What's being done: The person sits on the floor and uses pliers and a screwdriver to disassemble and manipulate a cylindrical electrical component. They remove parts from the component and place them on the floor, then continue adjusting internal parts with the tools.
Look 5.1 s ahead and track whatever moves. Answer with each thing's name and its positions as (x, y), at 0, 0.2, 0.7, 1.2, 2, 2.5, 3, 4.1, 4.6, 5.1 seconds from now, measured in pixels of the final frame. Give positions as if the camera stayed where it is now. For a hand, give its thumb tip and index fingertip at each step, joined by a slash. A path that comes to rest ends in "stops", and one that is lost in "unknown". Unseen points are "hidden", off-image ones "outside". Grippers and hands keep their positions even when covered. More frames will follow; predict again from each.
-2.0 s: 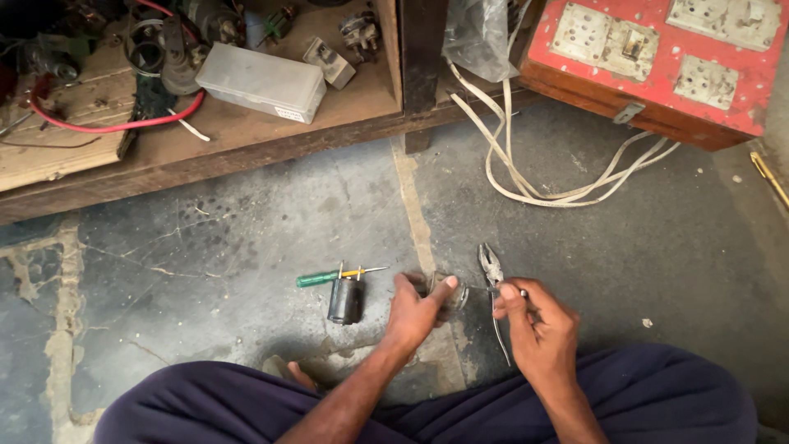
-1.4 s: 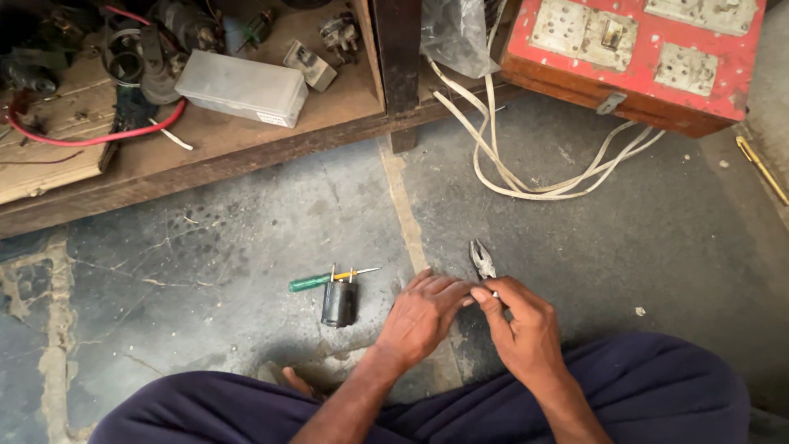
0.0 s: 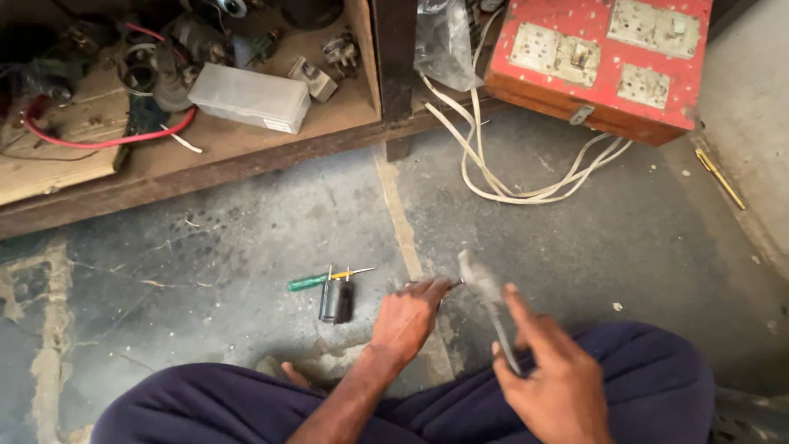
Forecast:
pliers with one red handle: (489, 302) (648, 341) (594, 356) (490, 319) (613, 311) (550, 353) (478, 304) (562, 319) (479, 268) (481, 276)
thin steel screwdriver shaft: (449, 284) (453, 290) (451, 297) (438, 283) (451, 281) (455, 287) (450, 282) (455, 291) (450, 293) (446, 311)
left hand: (435, 300)/(448, 284) (432, 305)/(448, 289) (431, 304)/(450, 287) (443, 297)/(435, 287) (447, 289)/(433, 288) (453, 288)/(438, 284) (453, 293)/(440, 288) (453, 298)/(440, 293) (461, 301)/(441, 280) (431, 322)/(428, 272)
right hand: (500, 347)/(517, 289) (561, 345)/(615, 316) (540, 357)/(591, 306) (488, 351)/(508, 301) (544, 334)/(614, 287) (534, 333)/(591, 280) (491, 340)/(511, 277) (525, 340)/(577, 303) (483, 297)/(496, 259) (451, 336)/(459, 328)

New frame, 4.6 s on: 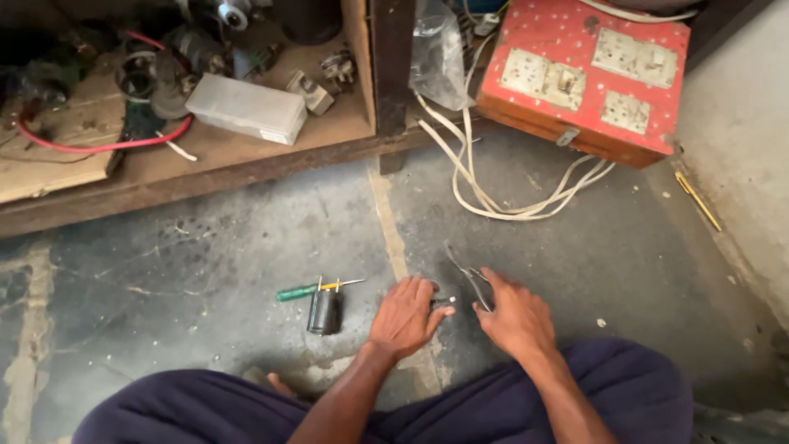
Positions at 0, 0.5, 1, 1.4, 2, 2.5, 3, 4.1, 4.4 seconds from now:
cylindrical metal component with blue band: hidden (415, 302) (412, 310) (418, 305) (411, 307) (412, 289) (412, 287) (404, 282) (404, 273)
thin steel screwdriver shaft: (441, 301) (437, 319) (440, 324) (445, 320) (443, 318) (444, 300) (445, 298) (445, 312) (444, 298)
left hand: (452, 308)/(433, 287) (422, 329)/(419, 280) (428, 336)/(424, 307) (433, 320)/(417, 291) (431, 319)/(419, 291) (433, 307)/(420, 281) (430, 300)/(416, 274) (435, 286)/(415, 258) (423, 277)/(410, 255)
right hand: (473, 305)/(487, 267) (442, 344)/(450, 335) (449, 333)/(447, 340) (453, 324)/(455, 339) (449, 319)/(468, 329) (450, 312)/(472, 316) (450, 310)/(472, 314) (448, 316)/(461, 307) (453, 299)/(463, 296)

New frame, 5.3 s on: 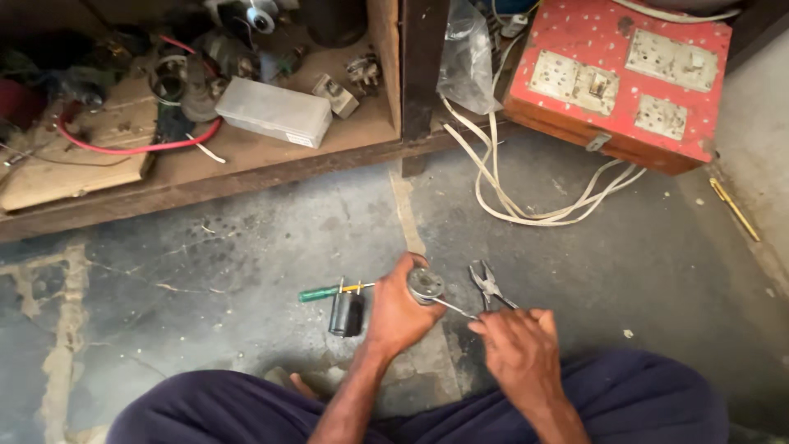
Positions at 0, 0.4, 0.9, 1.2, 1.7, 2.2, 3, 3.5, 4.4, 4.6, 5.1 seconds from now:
cylindrical metal component with blue band: (424, 286) (422, 281) (416, 280) (409, 276) (410, 278) (407, 275) (408, 281) (415, 287) (412, 278) (416, 282) (427, 286)
pliers with one red handle: (494, 294) (494, 294) (494, 294) (494, 294) (494, 294) (494, 294) (494, 294) (490, 302) (647, 302) (487, 304) (483, 316)
thin steel screwdriver shaft: (467, 314) (465, 308) (461, 308) (451, 312) (451, 313) (450, 313) (461, 295) (425, 233) (445, 255) (437, 259) (436, 269)
left hand: (439, 295)/(424, 267) (444, 303)/(429, 276) (438, 297)/(423, 272) (436, 298)/(421, 272) (437, 298)/(425, 270) (436, 299)/(424, 273) (432, 298)/(408, 272) (424, 274)/(427, 284) (439, 284)/(429, 269) (435, 286)/(430, 273) (446, 296)/(443, 276)
right hand: (478, 322)/(480, 317) (481, 329)/(483, 327) (475, 327)/(477, 323) (479, 328)/(479, 324) (486, 328)/(479, 324) (488, 330)/(481, 323) (475, 337)/(486, 302) (494, 327)/(510, 294) (593, 321)/(624, 288) (477, 336)/(498, 286) (484, 363)/(506, 313)

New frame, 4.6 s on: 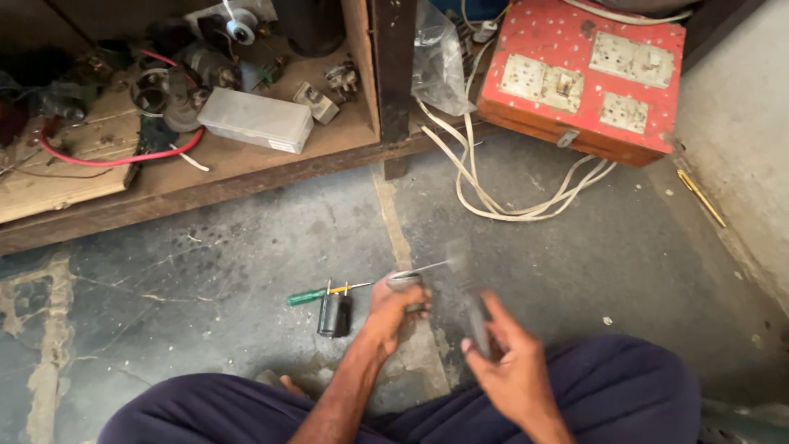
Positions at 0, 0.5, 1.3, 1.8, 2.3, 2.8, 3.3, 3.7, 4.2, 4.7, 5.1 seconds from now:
cylindrical metal component with blue band: (406, 291) (416, 294) (394, 276) (393, 272) (339, 259) (362, 278) (364, 280) (356, 278) (353, 277) stops
pliers with one red handle: (473, 308) (470, 320) (517, 326) (520, 317) (468, 292) (436, 313) (448, 291) stops
thin steel screwdriver shaft: (425, 268) (424, 277) (411, 254) (441, 267) (391, 261) (403, 277) (410, 272) (400, 271) (402, 268) (402, 274) (401, 274)
left hand: (424, 294)/(419, 282) (435, 303)/(431, 284) (414, 273)/(407, 264) (413, 278)/(392, 264) (357, 269)/(333, 242) (377, 283)/(354, 257) (386, 289)/(359, 267) (375, 284)/(357, 263) (370, 283)/(358, 260) (370, 284)/(357, 261) (374, 283)/(358, 267)
right hand: (465, 340)/(484, 291) (472, 366)/(492, 316) (463, 391)/(485, 334) (499, 371)/(498, 323) (453, 326)/(448, 314) (430, 335)/(432, 314) (442, 328)/(444, 330) (438, 324)/(430, 316) (446, 321)/(441, 303) (446, 321)/(437, 333) (442, 325)/(441, 337)

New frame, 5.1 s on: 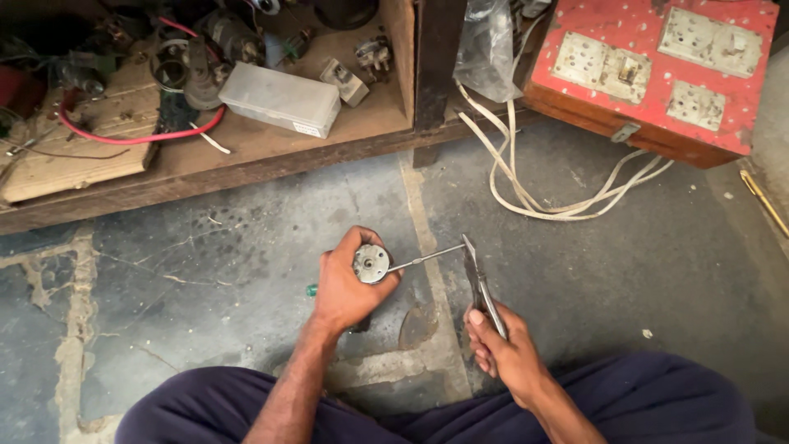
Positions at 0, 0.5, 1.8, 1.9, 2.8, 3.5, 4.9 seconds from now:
cylindrical metal component with blue band: (371, 264) (372, 282) (388, 290) (382, 290) (386, 289) (365, 260) (296, 265)
pliers with one red handle: (477, 285) (486, 299) (508, 302) (504, 306) (501, 321) (496, 287) (511, 281)
thin steel screwdriver shaft: (427, 258) (424, 269) (428, 294) (420, 300) hidden (431, 264) (412, 259)
left hand: (398, 268)/(381, 250) (392, 282)/(395, 260) (381, 238)/(399, 293) (380, 239)/(395, 296) (405, 265)/(405, 286) (395, 249)/(371, 248) (259, 231)/(314, 244)
right hand: (470, 315)/(468, 327) (484, 320)/(490, 315) (510, 319)/(521, 302) (510, 325)/(521, 300) (500, 336)/(509, 315) (485, 315)/(486, 321) (511, 301)/(531, 289)

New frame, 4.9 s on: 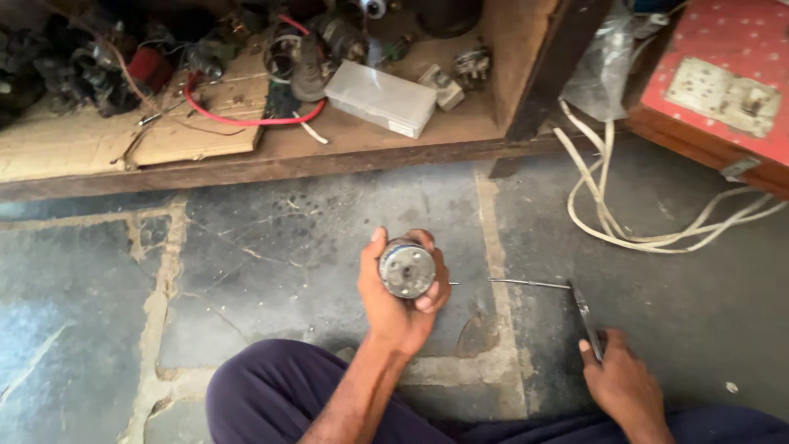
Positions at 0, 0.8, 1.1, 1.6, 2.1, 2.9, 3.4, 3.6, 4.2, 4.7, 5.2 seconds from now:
cylindrical metal component with blue band: (407, 268) (423, 277) (421, 277) (415, 275) (414, 274) (416, 271) (421, 272) (423, 270) (529, 333) (529, 337) (536, 342)
green and yellow screwdriver: (392, 283) (392, 283) (392, 283) (392, 283) (392, 283) (392, 283) (392, 283) (392, 283) (392, 283) (411, 288) (403, 279)
left hand: (377, 230)/(427, 251) (387, 239)/(442, 252) (385, 235)/(442, 252) (380, 232)/(437, 252) (381, 228)/(436, 251) (379, 224)/(438, 249) (382, 227)/(442, 249) (385, 227)/(441, 247) (528, 301)/(527, 316) (396, 290)/(404, 264) (384, 286)/(384, 270)
right hand: (585, 344)/(608, 336) (573, 352)/(610, 337) (572, 353)/(610, 340) (569, 355)/(608, 341) (570, 355)/(607, 336) (571, 356)/(607, 338) (569, 355)/(606, 336) (569, 355)/(605, 335) (514, 356)/(538, 312) (519, 356)/(535, 318) (522, 365)/(544, 316)

